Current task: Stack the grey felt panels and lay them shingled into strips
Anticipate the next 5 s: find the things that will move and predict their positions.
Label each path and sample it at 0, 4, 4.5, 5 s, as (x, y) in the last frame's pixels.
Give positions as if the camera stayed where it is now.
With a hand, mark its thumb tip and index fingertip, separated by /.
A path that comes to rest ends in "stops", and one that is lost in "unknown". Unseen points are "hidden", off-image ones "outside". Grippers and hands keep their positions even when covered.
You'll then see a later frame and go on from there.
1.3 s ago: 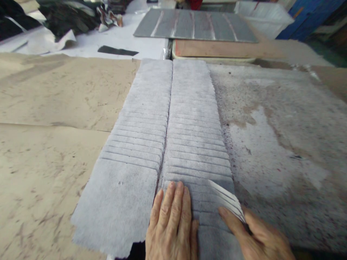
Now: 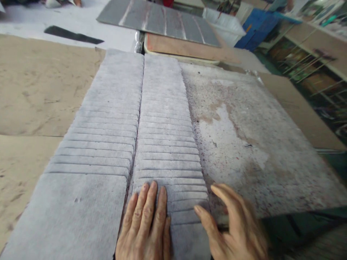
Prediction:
small shingled stack of grey felt panels: (178, 225) outside outside hidden
right hand: (203, 207)/(213, 190) (192, 255)/(182, 236) outside/(185, 198) outside

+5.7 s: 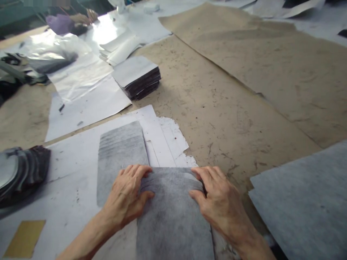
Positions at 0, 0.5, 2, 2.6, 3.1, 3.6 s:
small shingled stack of grey felt panels: (173, 220) (173, 216) (172, 214) stops
left hand: (148, 187)/(150, 174) (146, 186)/(135, 197) (146, 187)/(147, 182) (145, 188)/(139, 195) stops
right hand: (198, 186)/(193, 175) (199, 184)/(201, 196) (196, 185)/(199, 180) (200, 189)/(202, 191) (200, 180)/(202, 191) (199, 185)/(207, 199)

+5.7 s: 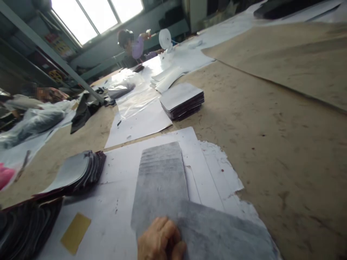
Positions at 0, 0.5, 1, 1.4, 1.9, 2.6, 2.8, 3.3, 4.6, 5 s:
small shingled stack of grey felt panels: (222, 240) (220, 232) (220, 251) outside outside (261, 231) (255, 221) (245, 216) (236, 169) (236, 169)
left hand: (175, 240)/(174, 248) (146, 191)/(144, 179) (152, 206)/(150, 184) (181, 223)/(181, 197) (185, 230)/(175, 231) (214, 185)/(204, 192) (214, 176)/(205, 170) (247, 208)/(232, 170) (135, 194)/(137, 182) (147, 163)/(146, 153)

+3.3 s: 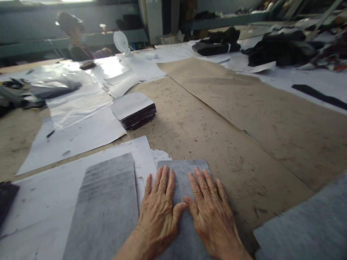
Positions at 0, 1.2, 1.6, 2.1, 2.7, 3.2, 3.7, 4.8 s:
small shingled stack of grey felt panels: (184, 211) (173, 171) stops
long shingled stack of grey felt panels: (106, 209) (106, 209) (116, 202) (115, 197) (114, 198) (114, 202) (114, 201) (96, 197)
left hand: (187, 203)/(177, 172) (72, 228)/(74, 212) (96, 181)/(95, 170) (88, 176)/(86, 181) (84, 178)/(84, 173) (87, 184)/(84, 176) (90, 183)/(85, 169) (80, 187)/(86, 183)
right hand: (191, 197)/(192, 176) (126, 198)/(122, 191) (124, 174)/(123, 160) (126, 160)/(130, 164) (127, 160)/(129, 155) (127, 163)/(126, 152) (117, 169)/(124, 169) (102, 176)/(105, 164)

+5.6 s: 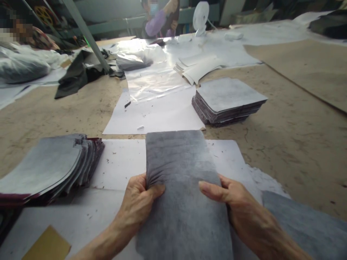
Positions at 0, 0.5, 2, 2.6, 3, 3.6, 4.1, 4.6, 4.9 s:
long shingled stack of grey felt panels: (182, 196) (184, 197) (182, 203) (182, 201) (182, 203) (183, 204) (181, 206) (181, 207) (182, 209)
left hand: (166, 189)/(168, 183) (160, 200)/(169, 177) (160, 180)/(158, 173) (153, 175)/(150, 183) (154, 175)/(151, 176) (158, 193)/(151, 192) (154, 191)/(148, 199) (155, 193)/(148, 196) (155, 193)/(149, 196)
right hand: (196, 186)/(191, 180) (201, 186)/(197, 176) (206, 183)/(203, 172) (204, 165)/(208, 173) (205, 166)/(209, 169) (210, 198)/(212, 192) (213, 197)/(211, 191) (212, 199)/(209, 192) (213, 198)/(225, 204)

